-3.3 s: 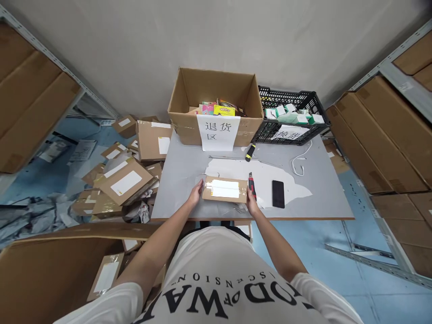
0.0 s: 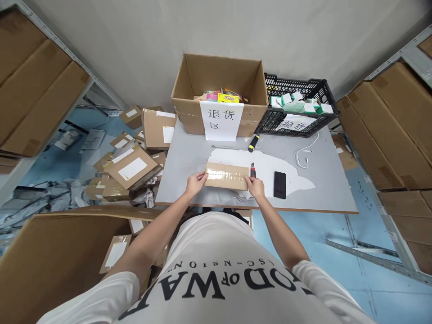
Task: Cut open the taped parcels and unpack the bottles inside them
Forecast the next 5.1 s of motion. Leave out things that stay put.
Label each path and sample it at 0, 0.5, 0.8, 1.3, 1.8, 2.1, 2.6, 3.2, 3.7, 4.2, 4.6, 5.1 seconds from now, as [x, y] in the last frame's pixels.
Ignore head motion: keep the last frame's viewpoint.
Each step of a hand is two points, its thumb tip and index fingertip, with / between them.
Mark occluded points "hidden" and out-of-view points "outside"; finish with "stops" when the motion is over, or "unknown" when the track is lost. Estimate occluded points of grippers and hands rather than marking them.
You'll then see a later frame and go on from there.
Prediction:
red and black utility knife: [252, 171] [252, 171] [252, 171] [252, 171] [252, 171] [252, 171] [252, 171] [252, 171] [252, 171] [254, 174] [253, 171] [237, 161]
left hand: [208, 176]/[206, 173] [205, 177]/[203, 175] [206, 187]/[204, 180] [207, 180]/[206, 173] [212, 178]/[210, 173] [211, 178]/[208, 174] [211, 190]/[209, 182] [206, 174]/[206, 172] [210, 178]/[208, 173] [211, 177]/[208, 170] [222, 193]/[224, 182] [222, 196]/[224, 181]
right hand: [245, 177]/[244, 181] [246, 178]/[244, 182] [246, 193]/[247, 182] [243, 183]/[241, 183] [244, 177]/[244, 184] [244, 177]/[245, 183] [242, 195]/[242, 187] [246, 178]/[245, 178] [244, 176]/[244, 179] [253, 179]/[255, 176] [250, 179]/[254, 175] [245, 171]/[241, 161]

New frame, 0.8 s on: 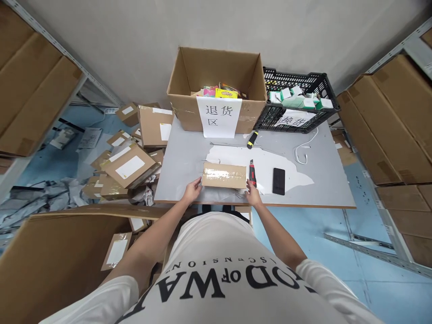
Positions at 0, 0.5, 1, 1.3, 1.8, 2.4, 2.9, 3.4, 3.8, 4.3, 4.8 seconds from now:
red and black utility knife: [252, 173] [252, 173] [252, 173] [252, 173] [252, 173] [252, 173] [252, 173] [253, 170] [252, 167] [232, 157] [204, 168]
left hand: [205, 184]/[203, 177] [206, 177]/[205, 170] [210, 175]/[208, 171] [209, 175]/[206, 171] [209, 188]/[207, 180] [204, 172]/[204, 169] [209, 175]/[206, 171] [209, 174]/[206, 167] [221, 190]/[222, 179] [220, 193]/[223, 179] [220, 194]/[222, 179]
right hand: [244, 190]/[246, 179] [242, 180]/[240, 180] [243, 174]/[243, 182] [243, 174]/[244, 180] [241, 192]/[240, 184] [244, 175]/[243, 176] [243, 174]/[243, 177] [252, 176]/[254, 173] [249, 176]/[253, 172] [244, 168]/[240, 158] [225, 171]/[215, 165]

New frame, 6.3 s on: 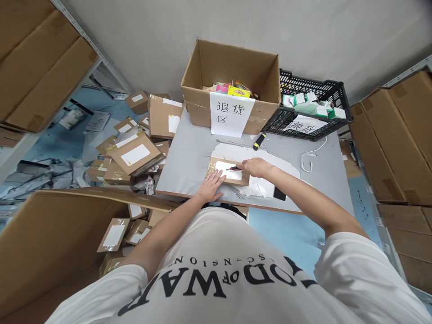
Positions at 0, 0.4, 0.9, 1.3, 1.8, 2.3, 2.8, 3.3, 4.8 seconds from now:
red and black utility knife: [238, 167] [260, 172] [279, 180] [265, 184] [264, 184] [263, 192] [273, 190] [263, 172] [260, 174]
left hand: [222, 194]/[226, 177] [223, 194]/[226, 176] [223, 191]/[226, 176] [227, 183]/[225, 165] [230, 183]/[225, 164] [230, 181]/[224, 162] [229, 181]/[224, 162] [215, 170]/[209, 159] [197, 172]/[212, 173]
right hand: [247, 169]/[237, 168] [269, 174]/[257, 172] [284, 187]/[278, 178] [264, 189]/[264, 181] [263, 190]/[262, 182] [261, 196]/[258, 189] [274, 198]/[272, 190] [255, 182]/[260, 174] [245, 140]/[239, 149]

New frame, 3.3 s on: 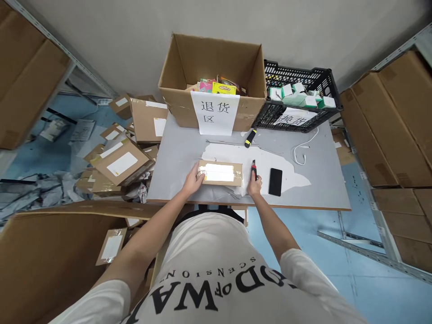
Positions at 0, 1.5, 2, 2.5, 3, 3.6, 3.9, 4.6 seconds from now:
small taped cardboard parcel with white label: [220, 173] [220, 167] [219, 168] [220, 168] [216, 166] stops
red and black utility knife: [254, 173] [245, 180] [245, 180] [245, 180] [245, 180] [245, 180] [251, 173] [243, 176]
left hand: [204, 174]/[198, 162] [185, 179]/[202, 178] [192, 172]/[201, 177] [201, 157]/[215, 163] [197, 176]/[212, 172] [201, 177]/[211, 178] [211, 182]/[210, 173] [218, 184]/[221, 171]
right hand: [248, 181]/[253, 171] [234, 140]/[229, 149] [234, 145]/[233, 144] [238, 164]/[227, 163] [221, 147]/[218, 158] [229, 147]/[228, 144] [252, 176]/[258, 172] [247, 181]/[249, 172]

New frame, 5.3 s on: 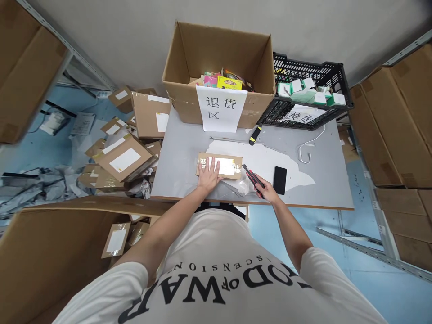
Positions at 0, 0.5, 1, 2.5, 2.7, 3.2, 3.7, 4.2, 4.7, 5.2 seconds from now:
red and black utility knife: [253, 179] [252, 185] [261, 178] [242, 184] stops
left hand: [226, 177]/[221, 161] [223, 177]/[220, 161] [222, 178]/[219, 162] [218, 193]/[216, 172] [217, 194]/[216, 173] [211, 185]/[212, 168] [198, 177]/[202, 156] [198, 177]/[202, 157] [196, 175]/[202, 156] [208, 170]/[212, 169]
right hand: [254, 184]/[253, 173] [254, 193]/[253, 181] [261, 185]/[263, 175] [225, 159]/[224, 157] [225, 149]/[230, 150] [228, 146]/[232, 139] [208, 172]/[210, 162] [208, 174]/[208, 171] [217, 194]/[207, 183] [220, 174]/[217, 172]

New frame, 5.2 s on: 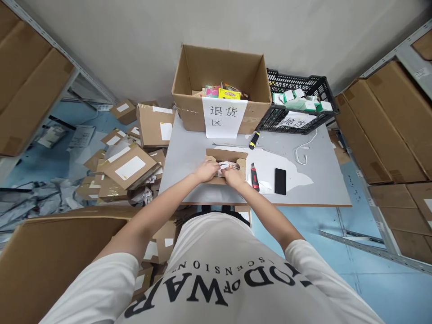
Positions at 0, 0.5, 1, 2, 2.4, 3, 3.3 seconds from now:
crumpled white printed packing paper: [227, 167] [227, 167] [227, 167] [185, 143] [181, 169] [176, 169] [176, 169]
left hand: [215, 172]/[218, 171] [216, 179]/[209, 164] [215, 186]/[203, 160] [177, 151]/[175, 140] [179, 171]/[170, 163] [213, 179]/[213, 166] [213, 179]/[211, 163]
right hand: [226, 176]/[223, 175] [236, 176]/[242, 164] [237, 174]/[240, 163] [236, 162]/[235, 154] [236, 175]/[230, 168] [215, 179]/[208, 168] [215, 178]/[208, 165]

